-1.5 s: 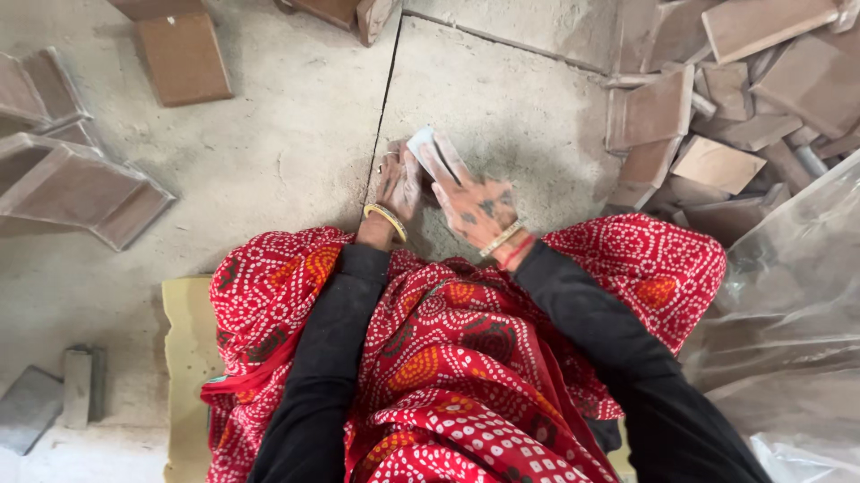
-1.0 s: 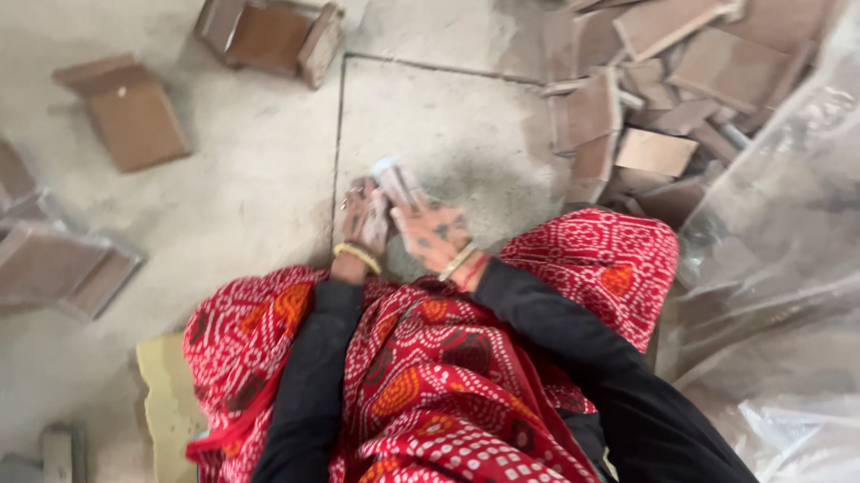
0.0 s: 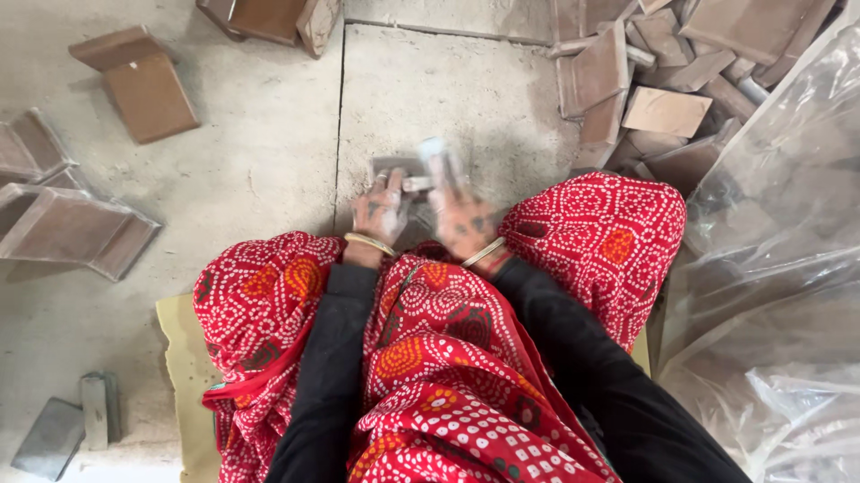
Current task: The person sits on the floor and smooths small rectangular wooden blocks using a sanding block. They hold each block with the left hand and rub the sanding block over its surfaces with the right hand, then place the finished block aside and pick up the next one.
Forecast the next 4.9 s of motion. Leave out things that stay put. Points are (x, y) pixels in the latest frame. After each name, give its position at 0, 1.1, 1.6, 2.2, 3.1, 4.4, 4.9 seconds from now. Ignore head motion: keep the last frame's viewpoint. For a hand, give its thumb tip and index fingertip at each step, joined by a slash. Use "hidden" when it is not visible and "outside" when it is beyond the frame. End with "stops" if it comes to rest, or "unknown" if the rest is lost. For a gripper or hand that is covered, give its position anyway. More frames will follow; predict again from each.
brown L-shaped wooden block: (407, 180) (404, 191) (409, 172) (410, 176) (390, 173) (367, 187) (365, 184)
pale blue-white sanding pad: (435, 160) (418, 165) (384, 193) (372, 185) (357, 183) (389, 176) (377, 172)
left hand: (410, 189)/(402, 167) (410, 213)/(403, 194) (398, 200)/(401, 191) (403, 218)/(397, 193) (321, 181)/(367, 154) (344, 174)/(352, 158) (338, 170)/(350, 160)
right hand: (432, 197)/(440, 156) (422, 208)/(419, 171) (412, 220)/(403, 188) (397, 215)/(390, 179) (376, 220)/(367, 182) (400, 212)/(382, 201) (391, 208)/(374, 170)

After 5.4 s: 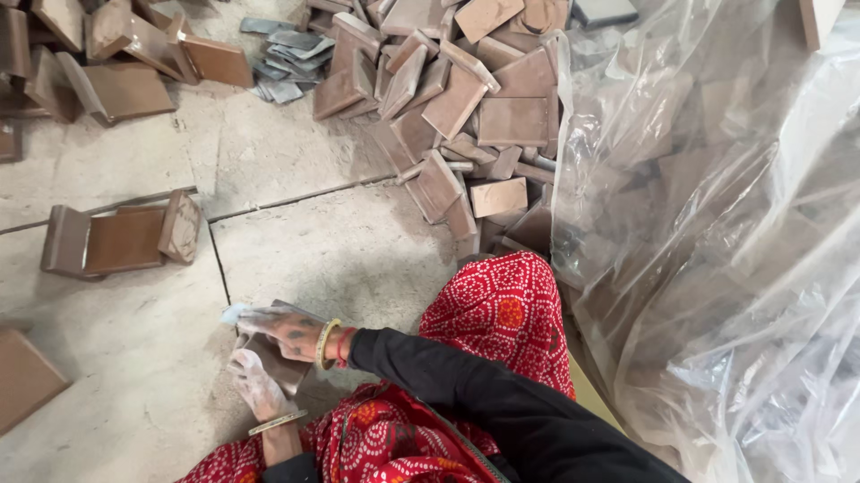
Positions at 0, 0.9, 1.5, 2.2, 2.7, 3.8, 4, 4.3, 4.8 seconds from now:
brown L-shaped wooden block: (275, 353) (279, 343) (289, 341) (296, 335) (302, 332) (304, 342) (289, 344) (298, 341) (283, 338)
pale blue-white sanding pad: (242, 317) (251, 321) (280, 368) (302, 353) (303, 355) (292, 329) (307, 332) (306, 332) (364, 304)
left hand: (247, 351)/(247, 332) (220, 356)/(254, 321) (229, 393)/(266, 345) (223, 371)/(260, 319) (236, 353)/(268, 326) (333, 345)/(279, 317) (325, 345)/(269, 333) (333, 343)/(279, 328) (286, 323)/(256, 331)
right hand: (271, 336)/(231, 316) (272, 362)/(247, 346) (335, 382)/(302, 360) (342, 368)/(312, 353) (339, 371)/(314, 359) (330, 350)/(308, 339) (347, 344)/(325, 341) (348, 346)/(325, 337) (387, 309)/(370, 295)

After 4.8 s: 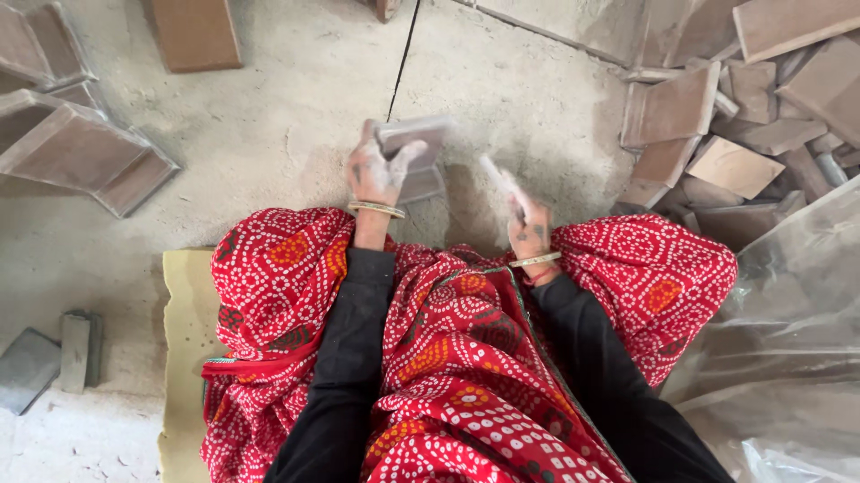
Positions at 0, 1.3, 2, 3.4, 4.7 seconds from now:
brown L-shaped wooden block: (415, 154) (431, 154) (441, 163) (436, 164) (412, 161)
pale blue-white sanding pad: (494, 176) (427, 134) (403, 169) (452, 201) (434, 202)
left hand: (426, 143)/(396, 131) (376, 138)/(396, 110) (362, 139)/(397, 116) (412, 136)/(413, 129) (403, 127)/(396, 127)
right hand: (512, 195)/(506, 171) (424, 176)/(423, 140) (405, 198)/(400, 162) (462, 236)/(459, 212) (437, 210)/(445, 183)

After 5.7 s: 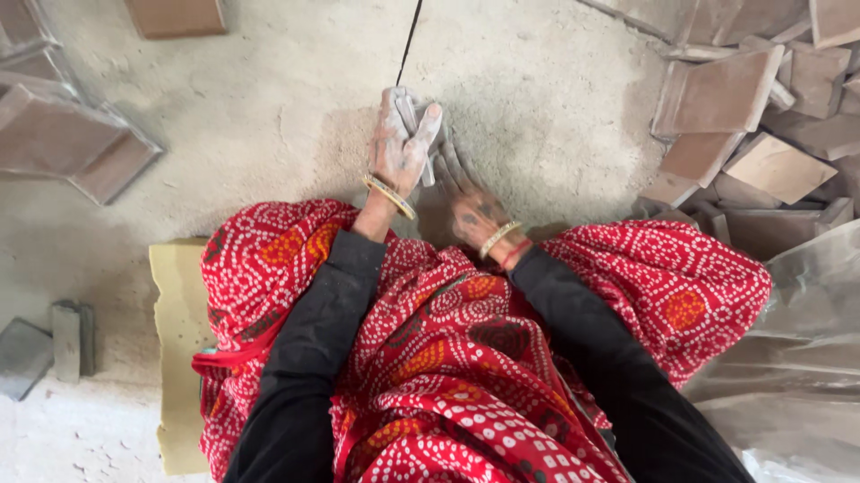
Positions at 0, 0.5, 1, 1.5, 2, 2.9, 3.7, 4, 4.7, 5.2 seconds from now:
brown L-shaped wooden block: (422, 141) (424, 135) (403, 134) (404, 138) (421, 113) (430, 116) (453, 114) (454, 111) (461, 113) (462, 114)
pale blue-white sanding pad: (447, 158) (451, 170) (492, 179) (438, 84) (490, 186) (472, 115) (512, 144) (528, 136) (510, 114) (520, 178)
left hand: (435, 109)/(413, 105) (433, 106)/(409, 95) (387, 103)/(364, 84) (391, 113)/(365, 106) (404, 119)/(385, 90) (438, 127)/(419, 102) (454, 120)/(435, 95) (458, 118)/(439, 95) (471, 121)/(452, 97) (469, 121)/(456, 100)
right hand: (453, 208)/(440, 159) (454, 215)/(435, 196) (501, 207)/(496, 172) (444, 120)/(437, 76) (500, 201)/(496, 175) (477, 150)/(471, 115) (511, 158)/(528, 122) (537, 150)/(567, 120) (501, 122)/(523, 105) (512, 172)/(529, 153)

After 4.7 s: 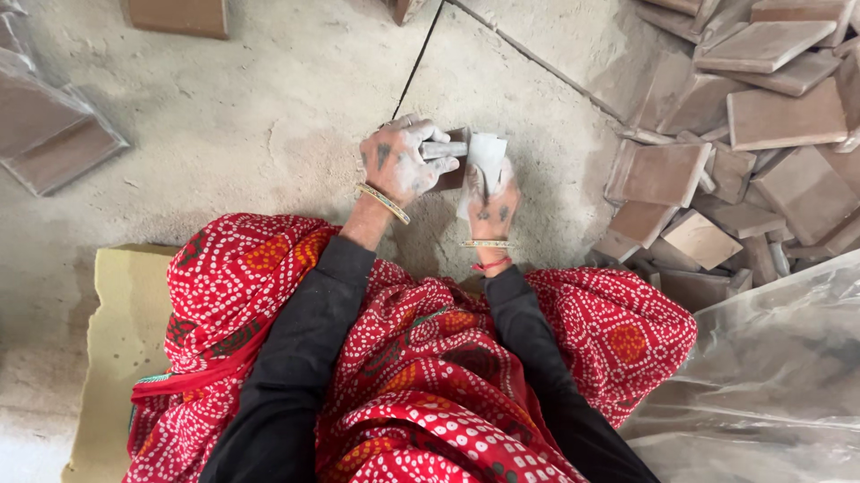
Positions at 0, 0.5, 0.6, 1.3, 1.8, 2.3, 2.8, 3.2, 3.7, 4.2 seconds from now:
brown L-shaped wooden block: (447, 154) (448, 155) (451, 156) (449, 160) (444, 161) (437, 154) (432, 153) (419, 161) (412, 165) (389, 175)
pale blue-white sanding pad: (485, 161) (488, 220) (507, 215) (484, 147) (470, 146) (476, 187) (448, 111) (450, 206) (464, 207) (426, 160)
left hand: (456, 163)/(441, 139) (454, 162)/(444, 142) (453, 162)/(438, 142) (457, 160)/(442, 141) (448, 162)/(437, 141) (440, 161)/(426, 139) (442, 159)/(428, 139) (408, 167)/(412, 142) (425, 190)/(399, 118) (407, 166)/(370, 148)
right hand: (477, 166)/(497, 155) (482, 214)/(498, 198) (499, 213)/(507, 201) (483, 184)/(476, 158) (468, 151)/(483, 136) (484, 183)/(481, 187) (457, 122)/(462, 104) (453, 214)/(462, 189) (474, 201)/(468, 203) (439, 160)/(445, 153)

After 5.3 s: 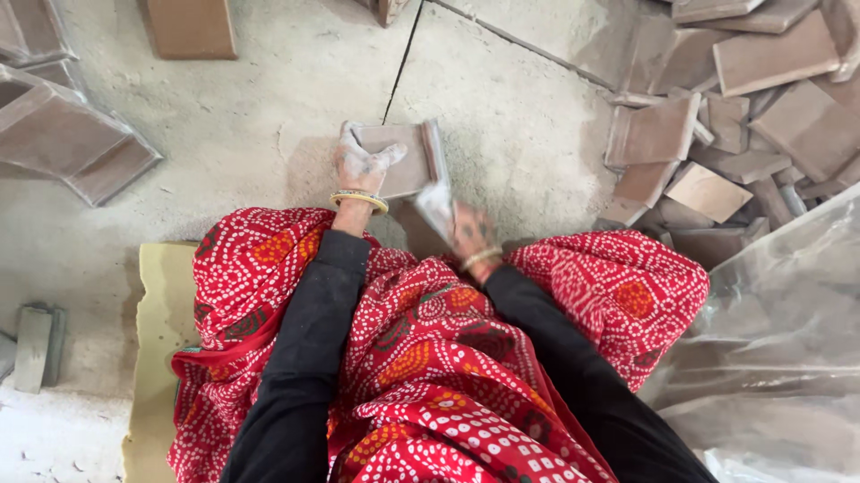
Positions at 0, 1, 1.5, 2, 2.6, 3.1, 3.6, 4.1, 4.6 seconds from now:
brown L-shaped wooden block: (399, 160) (434, 161) (433, 162) (427, 161) (406, 165) (408, 156) (426, 146) (426, 151) (437, 148)
pale blue-white sanding pad: (435, 211) (463, 175) (467, 161) (461, 169) (444, 156) (451, 230) (466, 180) (460, 159) (474, 207)
left hand: (402, 149)/(370, 133) (436, 139)/(426, 128) (438, 143)/(425, 132) (427, 147)/(415, 126) (409, 143)/(383, 138) (403, 135)/(381, 123) (430, 173)/(422, 145) (436, 174)/(423, 147) (443, 171)/(430, 150)
right hand: (450, 226)/(443, 205) (474, 183)/(479, 156) (472, 182)/(470, 155) (464, 198)/(459, 165) (446, 153)/(443, 146) (460, 224)/(460, 205) (470, 177)/(467, 178) (467, 145)/(472, 148) (481, 197)/(480, 189)

